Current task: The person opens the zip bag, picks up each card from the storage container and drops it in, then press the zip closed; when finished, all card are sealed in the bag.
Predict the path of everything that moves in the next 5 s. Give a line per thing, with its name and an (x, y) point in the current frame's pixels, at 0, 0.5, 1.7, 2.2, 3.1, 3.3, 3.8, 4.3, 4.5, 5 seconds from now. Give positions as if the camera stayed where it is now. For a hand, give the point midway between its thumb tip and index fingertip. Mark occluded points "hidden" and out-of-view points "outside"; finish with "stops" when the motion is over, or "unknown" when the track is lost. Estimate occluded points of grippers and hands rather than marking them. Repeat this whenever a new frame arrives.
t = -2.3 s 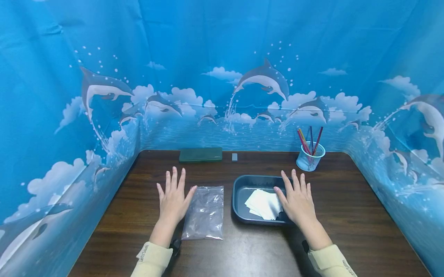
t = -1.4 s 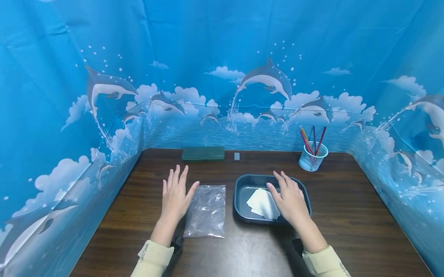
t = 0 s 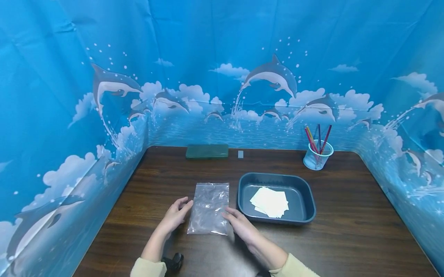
clear plastic zip bag: (210, 209) (209, 212) (217, 203) (231, 202) (236, 189) (238, 178) (253, 168) (255, 175) (242, 180) (241, 191)
left hand: (184, 200) (187, 203) (199, 195) (213, 198) (223, 179) (235, 185) (245, 193) (240, 195) (238, 199) (235, 200)
right hand: (219, 211) (223, 216) (228, 208) (251, 194) (262, 190) (259, 187) (245, 196) (244, 201) (245, 200) (249, 194)

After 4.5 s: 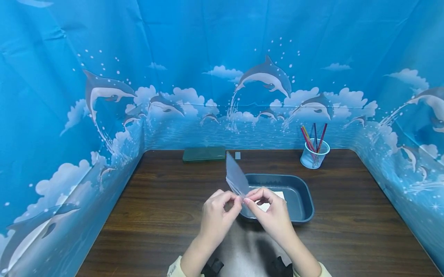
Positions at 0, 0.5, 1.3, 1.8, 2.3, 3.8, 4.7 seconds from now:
clear plastic zip bag: (237, 182) (237, 193) (236, 191) (224, 197) (222, 197) (200, 200) (200, 202)
left hand: (234, 201) (231, 203) (242, 203) (232, 199) (232, 193) (212, 195) (212, 197)
right hand: (241, 202) (245, 196) (242, 195) (234, 202) (235, 198) (274, 206) (274, 206)

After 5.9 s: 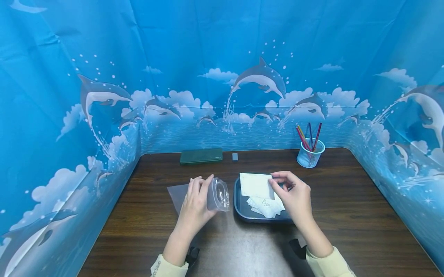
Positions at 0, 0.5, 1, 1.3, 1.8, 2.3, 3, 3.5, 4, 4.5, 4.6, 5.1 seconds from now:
clear plastic zip bag: (199, 199) (202, 196) (207, 198) (209, 199) (213, 201) (217, 203) (197, 200) stops
white card: (256, 185) (246, 191) (237, 198) (236, 199) (231, 202) (230, 205) hidden hidden hidden hidden hidden hidden
white card with small drawing: (266, 204) (266, 204) (266, 204) (266, 204) (266, 204) (266, 204) (266, 204) (264, 202) (265, 202) (264, 202) (263, 201) (259, 194)
left hand: (211, 193) (214, 191) (220, 193) (223, 195) (228, 197) (232, 200) (210, 194) (207, 195) (208, 197) stops
right hand: (266, 178) (258, 183) (246, 190) (243, 191) (237, 195) (232, 198) (262, 197) (268, 208) (271, 208) (270, 206) (269, 203) (265, 189)

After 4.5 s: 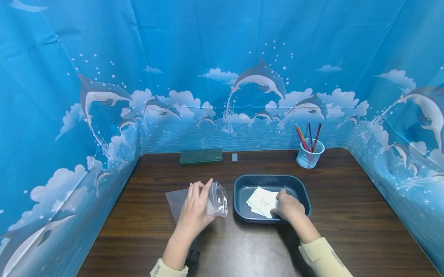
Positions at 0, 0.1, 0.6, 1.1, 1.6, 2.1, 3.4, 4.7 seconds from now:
clear plastic zip bag: (198, 203) (198, 203) (199, 203) (201, 203) (205, 202) (209, 204) (209, 205) (199, 209)
white card with small drawing: (264, 202) (263, 202) (260, 195) (260, 189) (250, 194) (240, 203) (224, 205) hidden
left hand: (209, 198) (209, 198) (211, 197) (213, 198) (216, 197) (222, 199) (221, 201) (212, 203)
right hand: (270, 206) (269, 203) (265, 189) (268, 183) (262, 186) (248, 193) (251, 195) (272, 208)

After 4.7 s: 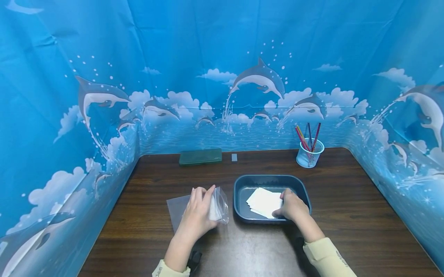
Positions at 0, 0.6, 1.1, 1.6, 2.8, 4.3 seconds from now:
white card: (266, 202) (264, 201) (255, 197) (246, 197) (235, 202) (221, 205)
right hand: (272, 208) (269, 195) (259, 187) (254, 188) (242, 194) (271, 203)

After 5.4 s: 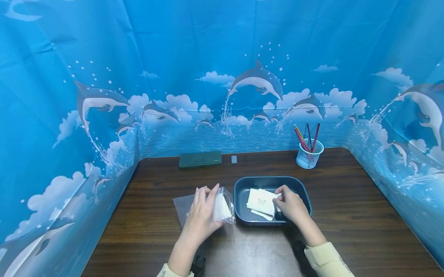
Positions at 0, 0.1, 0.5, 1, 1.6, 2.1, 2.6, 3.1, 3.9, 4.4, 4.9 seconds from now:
white card with small drawing: (262, 202) (262, 199) (260, 192) (249, 198) (238, 203) (224, 207) (220, 205) hidden hidden hidden hidden
right hand: (270, 197) (269, 193) (266, 181) (257, 186) (246, 192) (233, 200) (265, 197) (270, 207) (271, 207) (272, 198) (273, 195)

